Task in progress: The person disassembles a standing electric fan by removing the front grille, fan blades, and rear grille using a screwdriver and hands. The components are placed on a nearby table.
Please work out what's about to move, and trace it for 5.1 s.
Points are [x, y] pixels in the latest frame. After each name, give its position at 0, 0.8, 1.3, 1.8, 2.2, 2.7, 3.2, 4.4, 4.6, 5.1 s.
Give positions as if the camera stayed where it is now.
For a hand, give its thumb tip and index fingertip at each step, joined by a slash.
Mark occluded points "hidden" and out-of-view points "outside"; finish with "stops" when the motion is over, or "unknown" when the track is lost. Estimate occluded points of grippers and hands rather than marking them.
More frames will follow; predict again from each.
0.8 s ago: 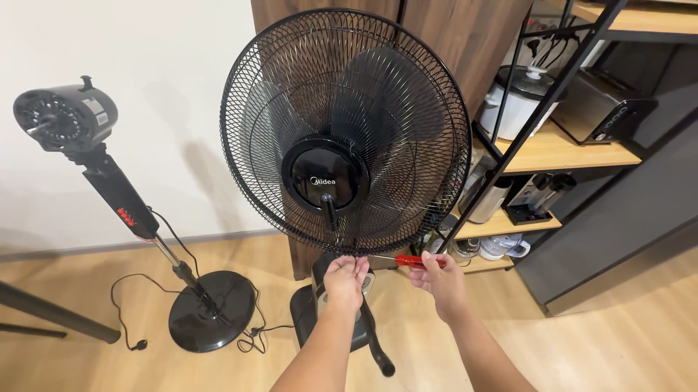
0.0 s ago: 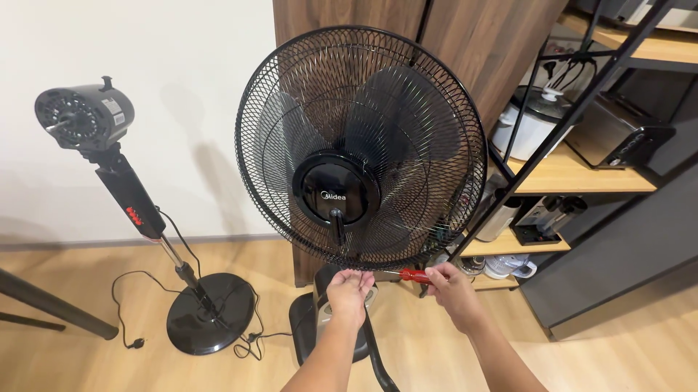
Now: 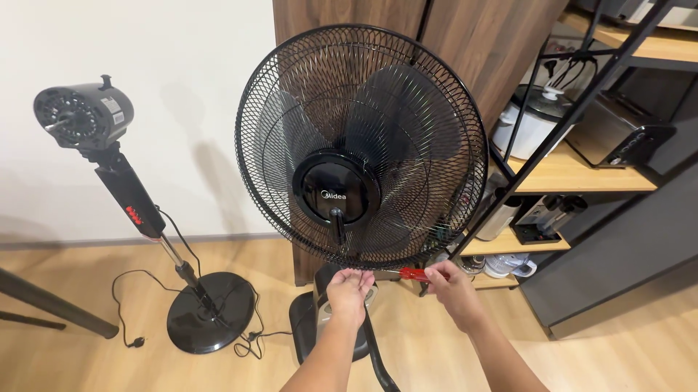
right hand: [429, 270]/[428, 276] [429, 270]/[431, 276] [429, 274]/[431, 278] [428, 267]/[431, 271] [445, 265]/[436, 288] [442, 268]/[434, 285] [440, 262]/[432, 282] [436, 266]/[435, 286] [427, 271]/[430, 279] [433, 268]/[434, 269]

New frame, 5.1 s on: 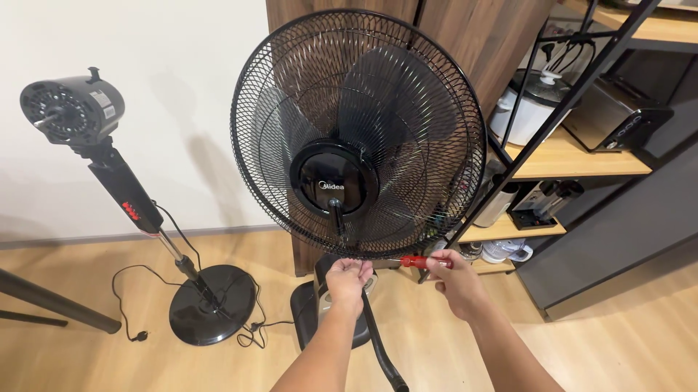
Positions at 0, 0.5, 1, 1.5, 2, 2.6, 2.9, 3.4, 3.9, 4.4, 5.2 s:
red-handled screwdriver: [410, 261] [406, 262] [410, 263] [409, 263] [408, 261] [408, 264] [407, 264] [408, 263] [409, 267] [415, 275] [347, 296]
left hand: [357, 261]/[358, 260] [358, 261]/[355, 259] [359, 260]/[360, 258] [358, 260]/[354, 260] [359, 261]/[357, 259] [359, 261]/[358, 260] [360, 261]/[358, 260] [361, 262]/[356, 260] [362, 261]/[358, 260] [360, 262]/[357, 260] [340, 301]/[342, 292]
right hand: [433, 259]/[433, 259] [435, 256]/[429, 261] [428, 259]/[427, 259] [434, 252]/[430, 270] [430, 254]/[429, 260] [436, 257]/[433, 266] [433, 256]/[431, 262] [428, 267]/[431, 261] [435, 256]/[431, 267] [442, 267]/[438, 278] [364, 306]/[365, 304]

